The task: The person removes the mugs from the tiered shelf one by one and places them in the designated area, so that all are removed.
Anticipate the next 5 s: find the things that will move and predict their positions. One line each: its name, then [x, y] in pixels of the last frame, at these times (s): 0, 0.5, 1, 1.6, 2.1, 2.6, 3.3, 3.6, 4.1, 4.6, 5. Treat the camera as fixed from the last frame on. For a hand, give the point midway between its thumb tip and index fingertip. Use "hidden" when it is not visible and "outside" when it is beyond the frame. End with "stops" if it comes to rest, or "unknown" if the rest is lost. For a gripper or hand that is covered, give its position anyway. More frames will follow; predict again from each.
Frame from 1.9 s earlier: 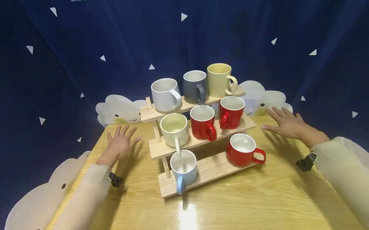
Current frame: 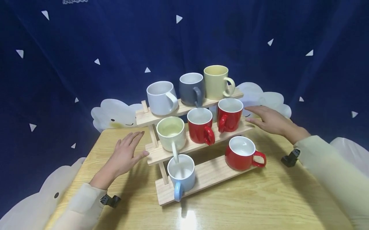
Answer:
wooden tiered shelf: [196, 146] [196, 146] [196, 146] [191, 144] [184, 141] [177, 138] stops
yellow mug: [217, 82] [217, 82] [217, 82] [214, 82] [209, 82] [202, 82] stops
dark gray mug: [192, 89] [192, 89] [192, 89] [189, 88] [184, 87] [178, 85] stops
left hand: [147, 142] [155, 147] [157, 147] [153, 143] [145, 138] [140, 133] [140, 134] [140, 136] [141, 140] stops
right hand: [247, 115] [240, 119] [240, 121] [238, 123] [232, 127] [223, 128] [222, 127] [223, 127] [223, 127] [225, 127] [229, 123]

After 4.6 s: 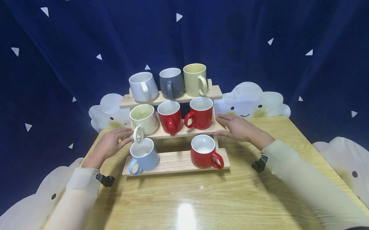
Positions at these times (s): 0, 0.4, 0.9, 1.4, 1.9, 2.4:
right hand: [217, 126] [221, 121] [224, 103] [215, 89] [205, 84] [202, 83]

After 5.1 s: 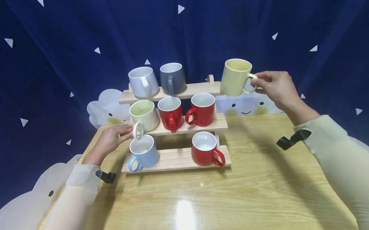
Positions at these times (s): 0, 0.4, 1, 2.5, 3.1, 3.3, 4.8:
yellow mug: hidden [243, 81] [244, 96] [234, 119] [231, 122] stops

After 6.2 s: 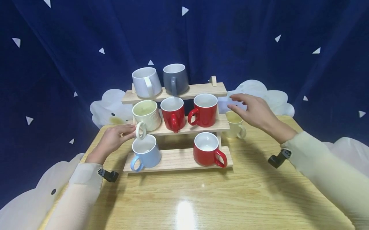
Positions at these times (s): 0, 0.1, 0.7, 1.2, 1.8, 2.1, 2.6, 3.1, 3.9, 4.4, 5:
right hand: [231, 102] [227, 99] [209, 94] [199, 91] [192, 91] [188, 90] [177, 84] [173, 83] [183, 82] [184, 82] [189, 81]

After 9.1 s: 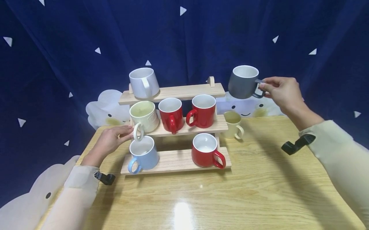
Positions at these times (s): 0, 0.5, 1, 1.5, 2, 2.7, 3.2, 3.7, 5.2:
dark gray mug: [243, 82] [250, 90] [252, 98] [257, 103] [257, 112] [254, 120] [252, 126] stops
right hand: [261, 83] [267, 92] [270, 99] [274, 105] [274, 114] [270, 123] [267, 129] [266, 130] [262, 122]

